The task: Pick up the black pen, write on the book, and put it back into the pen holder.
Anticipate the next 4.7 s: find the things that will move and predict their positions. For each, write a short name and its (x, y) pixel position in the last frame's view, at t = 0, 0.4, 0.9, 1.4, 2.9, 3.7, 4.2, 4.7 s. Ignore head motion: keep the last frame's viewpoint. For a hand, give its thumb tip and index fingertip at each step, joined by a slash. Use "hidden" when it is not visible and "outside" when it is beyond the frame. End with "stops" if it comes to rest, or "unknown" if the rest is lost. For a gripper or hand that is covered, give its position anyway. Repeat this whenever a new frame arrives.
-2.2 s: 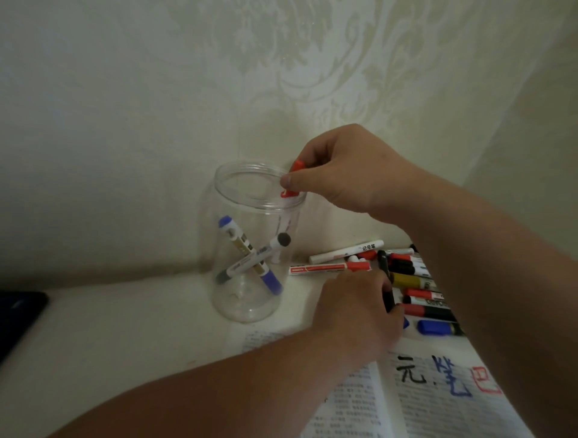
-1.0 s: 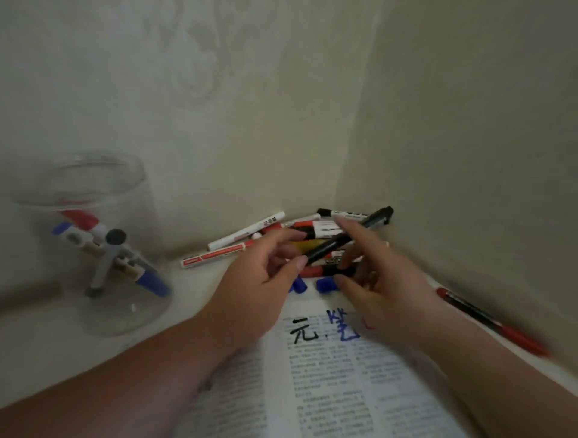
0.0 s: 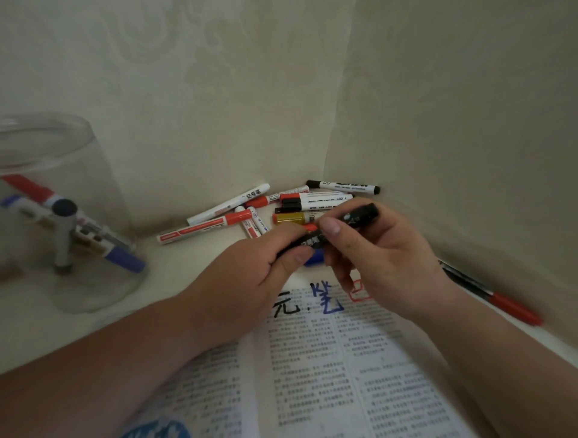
black marker: (327, 232) (370, 221) (312, 302) (330, 273) (328, 272) (329, 275) (330, 281) (329, 284)
left hand: (313, 248)/(335, 228) (276, 209)/(285, 244) (268, 211)/(273, 263) (284, 213)/(275, 275) (288, 219)/(270, 278) stops
right hand: (326, 221)/(321, 225) (364, 187)/(377, 213) (289, 310)/(281, 325) (293, 299)/(292, 289) (289, 299)/(294, 302) (294, 303)/(298, 306) (295, 312)/(300, 316) (298, 324)/(302, 322)

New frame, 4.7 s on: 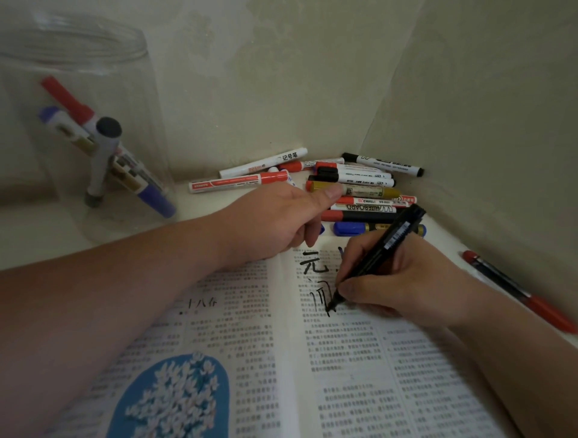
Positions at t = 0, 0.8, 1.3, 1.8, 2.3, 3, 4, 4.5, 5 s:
black marker: (376, 256) (377, 249) (442, 198) (399, 209) (354, 215) (401, 198) (345, 194) (313, 59) (127, 102)
left hand: (341, 185)/(307, 244) (340, 183)/(312, 243) (315, 234)/(354, 172) (353, 261)/(381, 166) (345, 268)/(369, 177) (355, 223)/(350, 186) (295, 159)/(298, 165) (293, 154)/(300, 187) (284, 146)/(284, 190)
right hand: (337, 291)/(340, 290) (333, 280)/(342, 283) (392, 219)/(403, 207) (373, 215)/(379, 219) (343, 215)/(363, 177) (411, 179)/(439, 159) (390, 208)/(390, 184) outside outside

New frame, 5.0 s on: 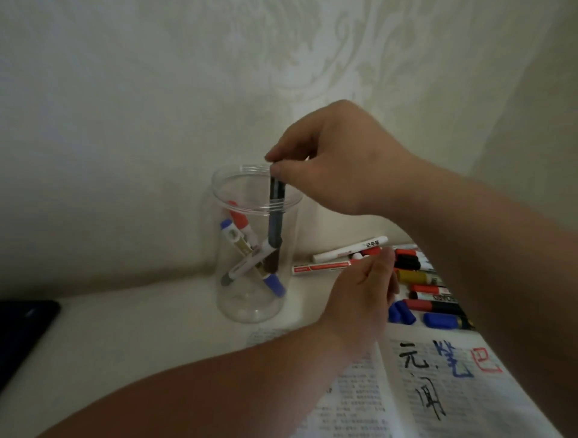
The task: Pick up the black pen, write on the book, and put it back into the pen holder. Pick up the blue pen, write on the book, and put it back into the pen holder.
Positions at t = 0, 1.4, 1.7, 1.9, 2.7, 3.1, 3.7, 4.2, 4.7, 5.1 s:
black marker: (275, 217) (273, 258) stops
blue-capped marker with gold label: (390, 307) (487, 321) (479, 318) (478, 322) (557, 315) (524, 349) (509, 351) (510, 356) (518, 347) (517, 362)
left hand: (388, 250)/(395, 290) (468, 353)/(460, 321) (456, 324)/(459, 314) (472, 331)/(480, 335) (414, 309)/(443, 285) (447, 324)/(448, 276) (438, 322)/(467, 283) (439, 332)/(466, 290) (436, 333)/(466, 297) (438, 338)/(467, 299)
right hand: (274, 157)/(262, 156) (460, 338)/(456, 327) (472, 309)/(478, 320) (469, 319)/(472, 321) (508, 279)/(536, 309) (486, 377)/(478, 359) (468, 364)/(479, 371) (470, 372)/(482, 377) (472, 357)/(490, 366) (477, 382)/(488, 383)

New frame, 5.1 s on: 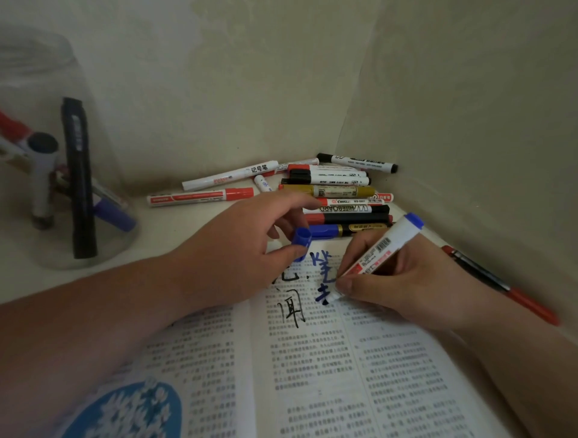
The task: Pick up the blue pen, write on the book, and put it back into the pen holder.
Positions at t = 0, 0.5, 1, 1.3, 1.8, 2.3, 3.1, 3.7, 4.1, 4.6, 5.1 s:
blue-capped marker with gold label: (376, 256) (380, 253) (375, 263) (382, 255) (383, 253) (383, 266) (385, 266) (406, 236) (403, 219) (376, 235) (370, 224)
left hand: (305, 247)/(328, 200) (306, 249)/(328, 205) (306, 249)/(327, 207) (305, 250)/(326, 207) (308, 250)/(328, 208) (311, 252)/(328, 210) (312, 253)/(327, 210) (318, 258)/(333, 206) (332, 283)/(352, 213) (323, 249)/(326, 213) (320, 243)/(330, 225)
right hand: (333, 284)/(346, 283) (333, 281)/(352, 282) (332, 293)/(351, 293) (344, 284)/(359, 282) (339, 279)/(358, 279) (340, 297)/(351, 296) (345, 302)/(361, 298) (366, 273)/(368, 266) (363, 239)/(357, 236) (361, 247)/(336, 223) (400, 220)/(335, 208)

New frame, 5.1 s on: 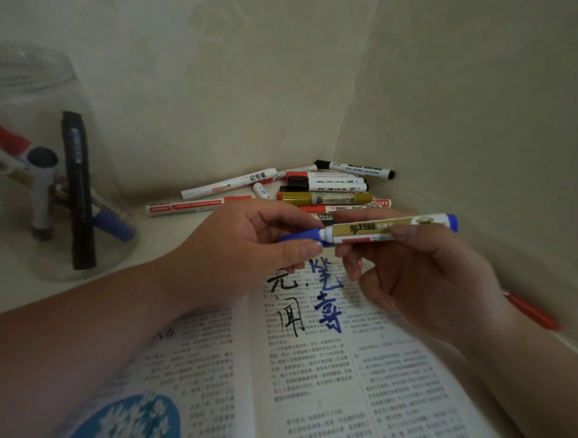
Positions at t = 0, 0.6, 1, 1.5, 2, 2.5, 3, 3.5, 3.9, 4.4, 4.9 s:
blue-capped marker with gold label: (368, 231) (364, 234) (335, 250) (327, 261) (303, 172) outside (99, 165) (91, 192) stops
slim white marker with blue cap: (263, 192) (263, 192) (263, 192) (263, 192) (263, 192) (263, 192) (263, 192) (239, 196) (295, 176) (365, 242) (375, 247)
left hand: (317, 253)/(327, 234) (327, 255)/(332, 230) (305, 215)/(297, 238) (298, 201)/(307, 223) (203, 149)/(226, 176) (234, 160)/(237, 187) (239, 167)/(237, 197) (235, 165)/(239, 192) (269, 187)/(262, 208) (328, 251)/(340, 241) (339, 262)/(343, 274)
right hand: (396, 229)/(332, 216) (377, 239)/(327, 218) (344, 263)/(353, 247) (339, 269)/(336, 273) (357, 154)/(350, 132) outside (17, 27)/(7, 30) (264, 206)/(277, 207) (290, 188)/(301, 181) (330, 242)/(338, 247) (335, 251)/(341, 262)

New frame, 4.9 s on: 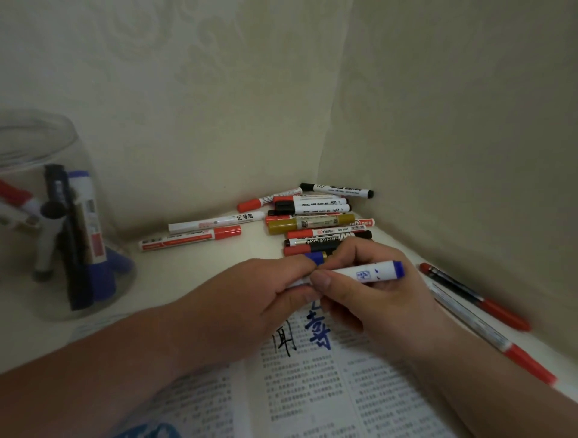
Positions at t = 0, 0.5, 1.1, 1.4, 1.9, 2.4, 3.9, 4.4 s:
slim white marker with blue cap: (345, 275) (358, 275) (406, 267) (402, 275) (397, 275) (398, 275) (404, 275) (402, 279)
left hand: (322, 285)/(326, 295) (338, 307)/(342, 276) (301, 267)/(318, 234) (304, 287)/(320, 248) (300, 282)/(319, 250) (296, 289)/(316, 251) (298, 291)/(314, 259) (298, 291)/(314, 260)
right hand: (317, 275)/(324, 285) (325, 279)/(345, 282) (366, 290)/(366, 285) (359, 294)/(368, 294) (354, 289)/(364, 294) (357, 293)/(369, 297) (366, 300)/(378, 302) (359, 305)/(372, 305)

